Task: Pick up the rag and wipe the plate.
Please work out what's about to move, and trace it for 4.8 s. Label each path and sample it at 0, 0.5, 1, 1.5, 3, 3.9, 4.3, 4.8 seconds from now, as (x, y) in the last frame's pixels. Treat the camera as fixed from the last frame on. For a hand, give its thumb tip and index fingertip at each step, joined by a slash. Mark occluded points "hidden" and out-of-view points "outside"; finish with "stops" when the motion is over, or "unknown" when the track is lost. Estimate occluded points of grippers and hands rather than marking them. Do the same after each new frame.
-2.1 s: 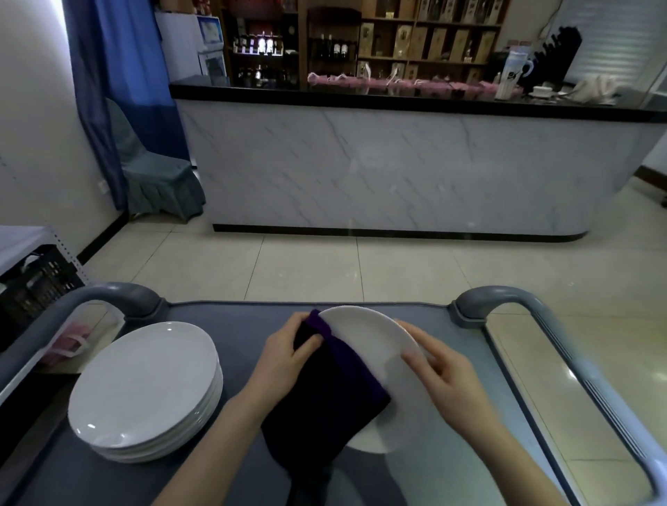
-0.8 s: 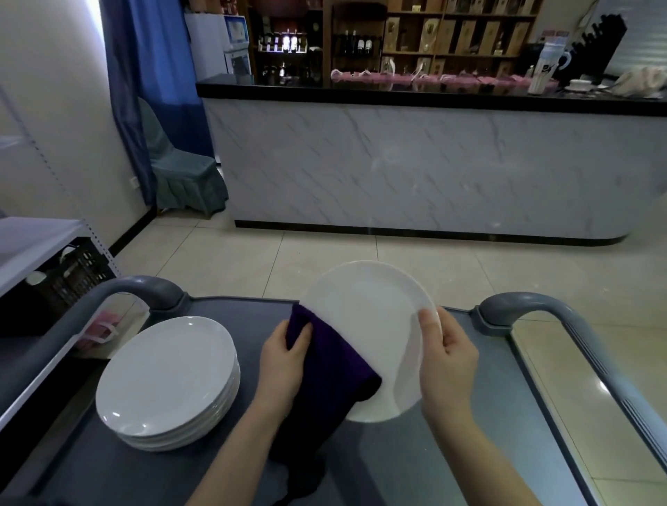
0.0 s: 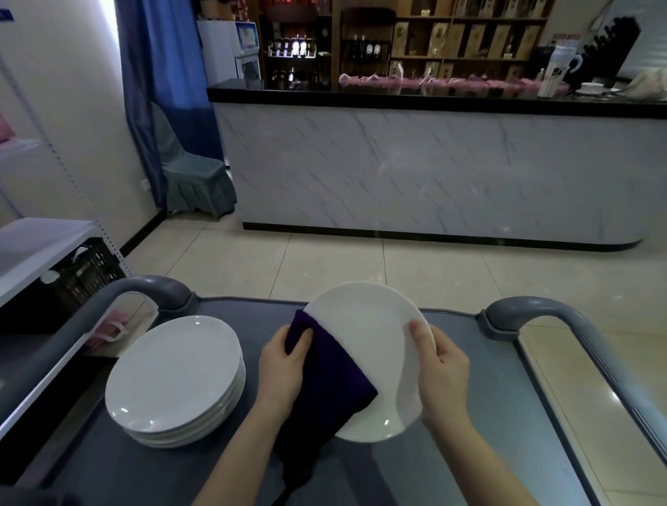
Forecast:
purple rag: (323, 388) (335, 384) (323, 381) (326, 385) (324, 409) (333, 400) (313, 402) (328, 387)
white plate: (365, 360) (380, 391) (364, 359) (364, 350) (364, 371) (355, 340) (364, 403) (365, 341)
left hand: (308, 329)/(314, 331) (346, 324)/(351, 321) (311, 320)/(316, 322) (308, 327)/(315, 331) (321, 343)/(316, 329) (305, 330)/(301, 329) (342, 343)/(344, 332) (317, 319)/(312, 313)
right hand: (413, 323)/(412, 357) (384, 322)/(388, 347) (393, 332)/(401, 320) (412, 311)/(404, 335) (406, 321)/(401, 337) (410, 317)/(397, 333) (373, 333)/(371, 344) (418, 322)/(406, 335)

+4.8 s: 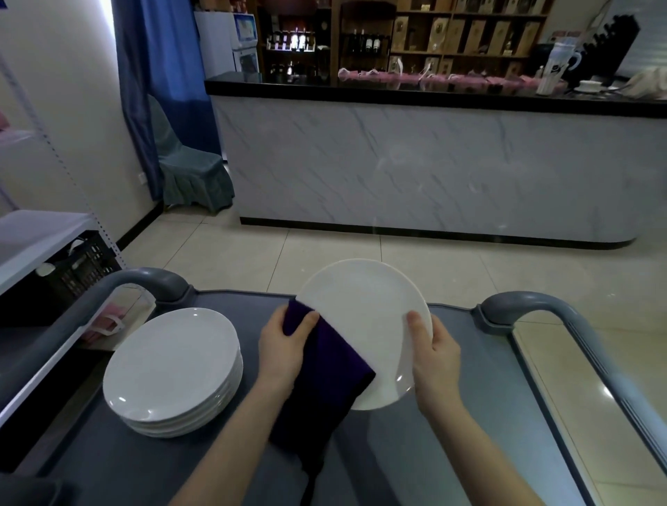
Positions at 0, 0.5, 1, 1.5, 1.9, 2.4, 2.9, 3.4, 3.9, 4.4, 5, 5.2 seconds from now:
purple rag: (325, 378) (329, 386) (321, 388) (317, 385) (307, 370) (334, 300) (366, 327) (363, 332) (376, 314) (340, 402) stops
white plate: (362, 333) (360, 341) (337, 323) (347, 328) (370, 339) (378, 341) (407, 341) (410, 340) (412, 358) (397, 342) (338, 358) (330, 357)
left hand: (315, 310)/(310, 305) (312, 322)/(308, 322) (286, 325)/(293, 327) (285, 319)/(297, 327) (263, 315)/(272, 317) (341, 309)/(338, 288) (399, 364)/(410, 325) (379, 373)/(389, 338) (383, 346)/(388, 316) (336, 335)/(340, 317) (293, 362)/(284, 339) (282, 365)/(273, 339)
right hand: (414, 314)/(402, 327) (413, 307)/(401, 326) (373, 352)/(383, 308) (393, 375)/(360, 348) (393, 372)/(378, 355) (398, 353)/(390, 343) (419, 348)/(401, 342) (435, 354)/(420, 346) (438, 371)/(423, 363) (413, 365)/(405, 354) (363, 419)/(337, 392) (347, 416)/(337, 373)

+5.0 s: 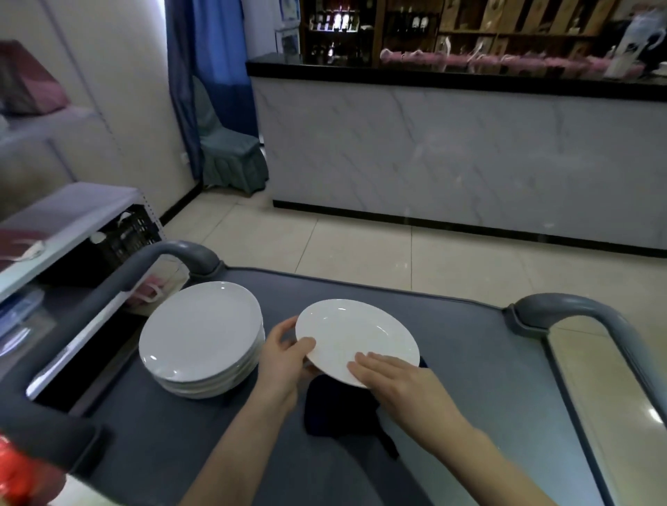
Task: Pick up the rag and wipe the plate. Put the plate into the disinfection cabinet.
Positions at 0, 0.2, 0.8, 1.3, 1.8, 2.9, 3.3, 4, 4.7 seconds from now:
white plate: (356, 342) (348, 340) (295, 360) (203, 330) (196, 329) (199, 331) (186, 330) (151, 317) (23, 374)
stack of white plates: (201, 336) (201, 336) (201, 336) (201, 336) (201, 336) (197, 337) (184, 334) (149, 321) (16, 381)
left hand: (312, 341)/(305, 319) (301, 343)/(294, 318) (239, 372)/(222, 345) (137, 342)/(147, 312) (139, 328)/(147, 311) (167, 339)/(166, 295) (162, 333)/(153, 296) (133, 317)/(118, 290) outside
right hand: (376, 405)/(352, 375) (360, 399)/(354, 357) (348, 361)/(345, 327) (255, 333)/(258, 303) (237, 334)/(248, 304) (217, 337)/(254, 298) (203, 331)/(239, 296) (173, 313)/(198, 272) (47, 356)/(81, 287)

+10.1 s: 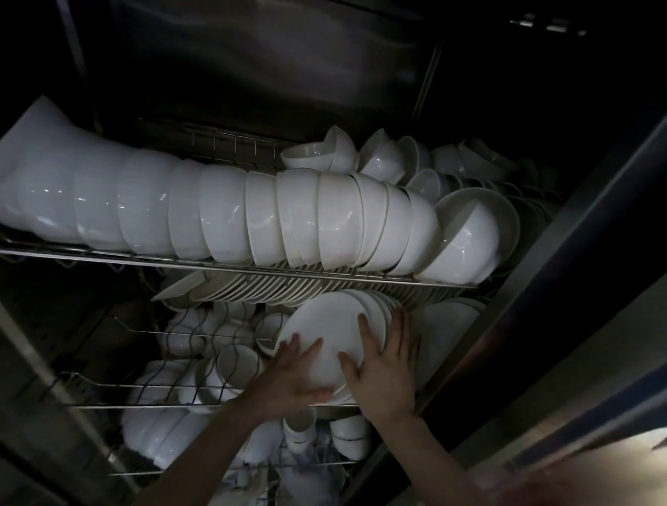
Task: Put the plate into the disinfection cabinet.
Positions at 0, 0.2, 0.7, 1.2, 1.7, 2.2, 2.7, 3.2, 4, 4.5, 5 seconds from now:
stack of white plates: (338, 346) (339, 347) (367, 344) stops
left hand: (332, 396)/(320, 339) (330, 394)/(317, 341) (369, 466)/(355, 466) outside unknown
right hand: (341, 357)/(364, 320) (342, 355)/(365, 316) (427, 481)/(418, 474) unknown

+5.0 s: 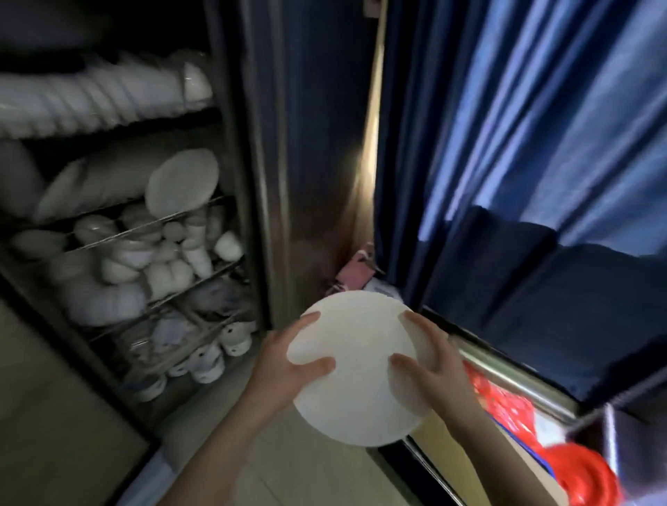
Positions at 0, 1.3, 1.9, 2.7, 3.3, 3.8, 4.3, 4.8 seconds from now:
stack of white plates: (361, 367) (159, 192) (167, 187) (165, 187) (162, 186) (154, 191) (150, 182) (149, 182)
left hand: (335, 364)/(321, 314) (147, 199)/(124, 184) (159, 199)/(137, 189) (157, 199)/(139, 191) (153, 199)/(134, 190) (144, 207)/(128, 202) (164, 214)/(144, 194) (161, 220)/(137, 201)
right hand: (394, 356)/(403, 315) (176, 184)/(171, 157) (171, 173)/(165, 148) (170, 174)/(166, 151) (167, 179)/(165, 151) (157, 184)/(163, 177) (158, 184)/(160, 177) (160, 182)/(160, 170)

